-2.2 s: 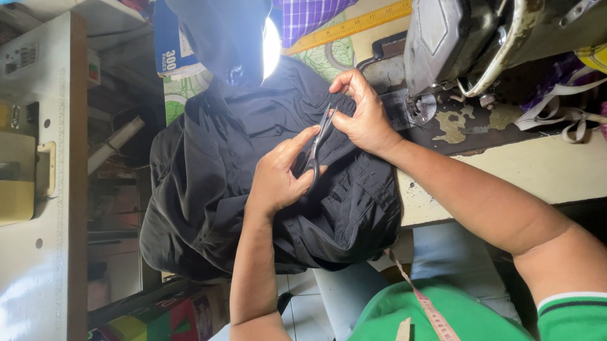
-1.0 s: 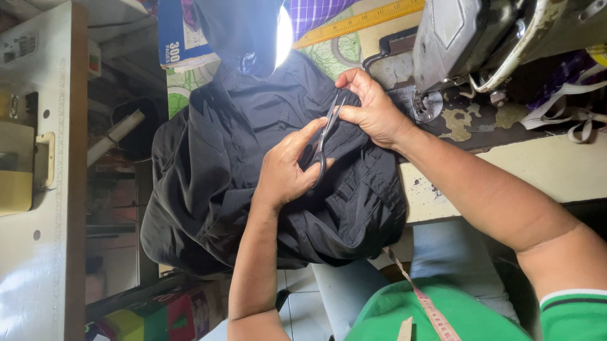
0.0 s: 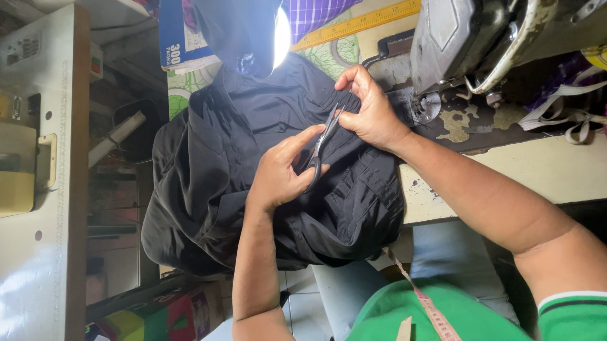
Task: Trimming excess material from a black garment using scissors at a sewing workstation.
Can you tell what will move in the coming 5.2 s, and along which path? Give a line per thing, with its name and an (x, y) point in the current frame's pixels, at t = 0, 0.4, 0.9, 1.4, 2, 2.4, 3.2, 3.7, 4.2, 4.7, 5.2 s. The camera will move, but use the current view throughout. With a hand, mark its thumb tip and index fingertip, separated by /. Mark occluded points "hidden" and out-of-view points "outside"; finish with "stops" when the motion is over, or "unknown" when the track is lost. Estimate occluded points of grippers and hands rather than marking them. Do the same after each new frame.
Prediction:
black-handled scissors: (320, 142) (321, 141) (321, 141) (321, 140) (314, 140) (317, 147) (321, 142) (318, 133) (289, 113) (246, 101) (244, 98)
black garment: (269, 168) (270, 167) (270, 168) (270, 168) (270, 168) (269, 168) (270, 168) (270, 169) (269, 175) (266, 185) (269, 183)
left hand: (331, 167)/(323, 124) (332, 165)/(324, 123) (334, 165)/(326, 121) (331, 165)/(324, 122) (327, 168)/(317, 123) (329, 171)/(322, 128) (332, 168)/(323, 126) (332, 154)/(319, 113) (307, 117)/(286, 89) (277, 106)/(259, 99) (272, 101)/(252, 98)
right hand: (335, 114)/(339, 83) (336, 113)/(339, 82) (336, 118)/(336, 86) (333, 114)/(339, 83) (334, 115)/(333, 83) (333, 113)/(332, 84) (335, 115)/(333, 83) (324, 130)/(323, 101) (314, 140)/(315, 98) (334, 150)/(325, 113) (327, 99)/(318, 96)

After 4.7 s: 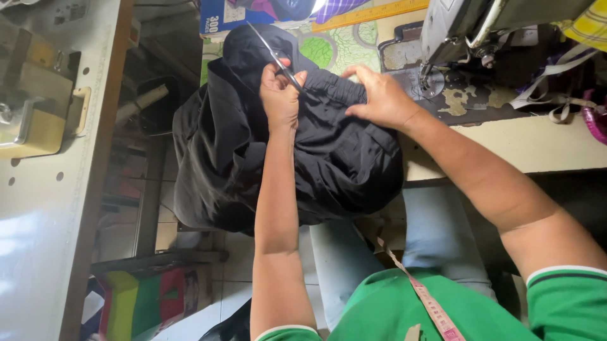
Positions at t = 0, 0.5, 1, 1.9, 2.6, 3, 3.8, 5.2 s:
black-handled scissors: (279, 65) (275, 67) (274, 70) (279, 68) (325, 105) (325, 104) (325, 98) (327, 105)
left hand: (303, 72)/(289, 65) (298, 73)/(282, 68) (299, 74)/(283, 69) (297, 74)/(267, 59) (335, 120)/(323, 91) stops
right hand: (347, 114)/(343, 80) (345, 76)/(338, 71) (320, 83)/(324, 73) (323, 77)/(327, 59) (328, 74)/(329, 59) stops

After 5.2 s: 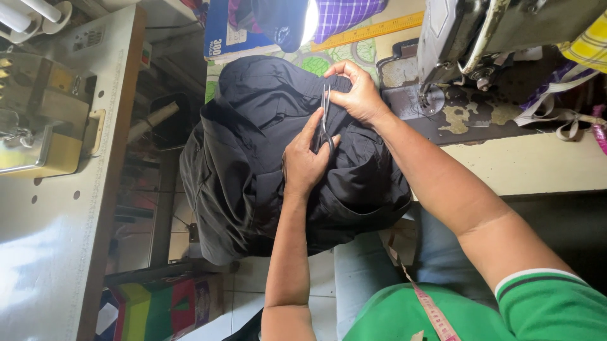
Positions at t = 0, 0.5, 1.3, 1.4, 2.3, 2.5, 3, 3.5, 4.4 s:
left hand: (336, 138)/(321, 109) (340, 143)/(323, 112) (335, 141)/(321, 112) (335, 141)/(321, 112) (337, 141)/(320, 110) (337, 141)/(320, 110) (336, 144)/(320, 113) (336, 144)/(321, 114) (327, 135)/(308, 110)

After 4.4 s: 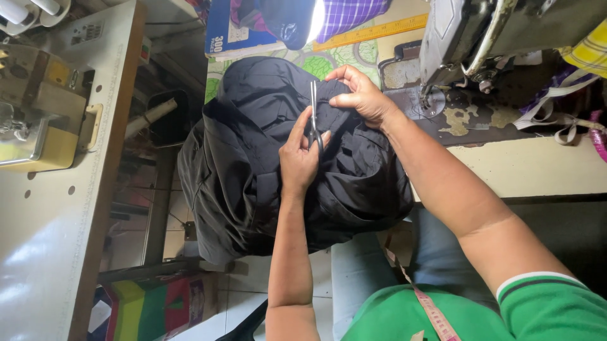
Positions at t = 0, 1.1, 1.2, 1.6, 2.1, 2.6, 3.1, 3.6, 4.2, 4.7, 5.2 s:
black-handled scissors: (314, 119) (323, 132) (323, 132) (323, 131) (322, 128) (306, 119) (296, 113) (318, 84) (333, 113) (343, 133) (343, 133)
left hand: (329, 134)/(309, 109) (334, 149)/(320, 119) (333, 149)/(320, 120) (333, 148)/(320, 119) (336, 145)/(320, 114) (321, 130)/(307, 117) (311, 125)/(297, 112) (328, 102)/(322, 89) (339, 136)/(331, 101) (350, 148)/(342, 119) (349, 148)/(341, 119)
right hand: (330, 103)/(328, 77) (331, 103)/(328, 82) (331, 103)/(328, 82) (330, 103)/(328, 82) (329, 106)/(325, 82) (332, 115)/(329, 85) (334, 117)/(342, 92) (342, 118)/(340, 83) (344, 102)/(349, 79) stops

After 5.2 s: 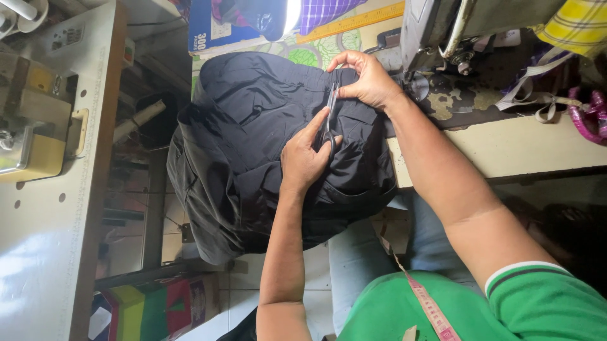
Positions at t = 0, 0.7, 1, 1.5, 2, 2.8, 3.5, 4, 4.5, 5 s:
black-handled scissors: (329, 123) (329, 117) (326, 112) (327, 124) (328, 122) (318, 110) (327, 125) stops
left hand: (336, 138)/(327, 109) (336, 134)/(326, 105) (335, 129)/(321, 99) (334, 141)/(323, 111) (335, 139)/(323, 110) (326, 129)/(313, 99) (333, 142)/(321, 113) stops

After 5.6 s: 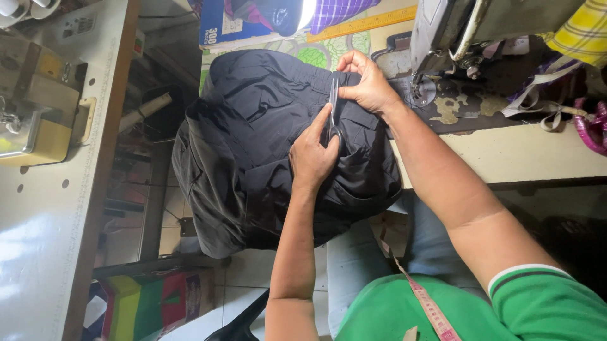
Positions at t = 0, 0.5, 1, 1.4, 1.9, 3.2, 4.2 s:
black-handled scissors: (333, 117) (333, 121) (333, 121) (334, 116) (333, 117) (318, 109) (332, 121)
left hand: (332, 137)/(328, 105) (334, 141)/(328, 109) (333, 140)/(327, 109) (335, 136)/(328, 104) (334, 136)/(329, 105) (333, 126)/(313, 101) (334, 141)/(326, 109)

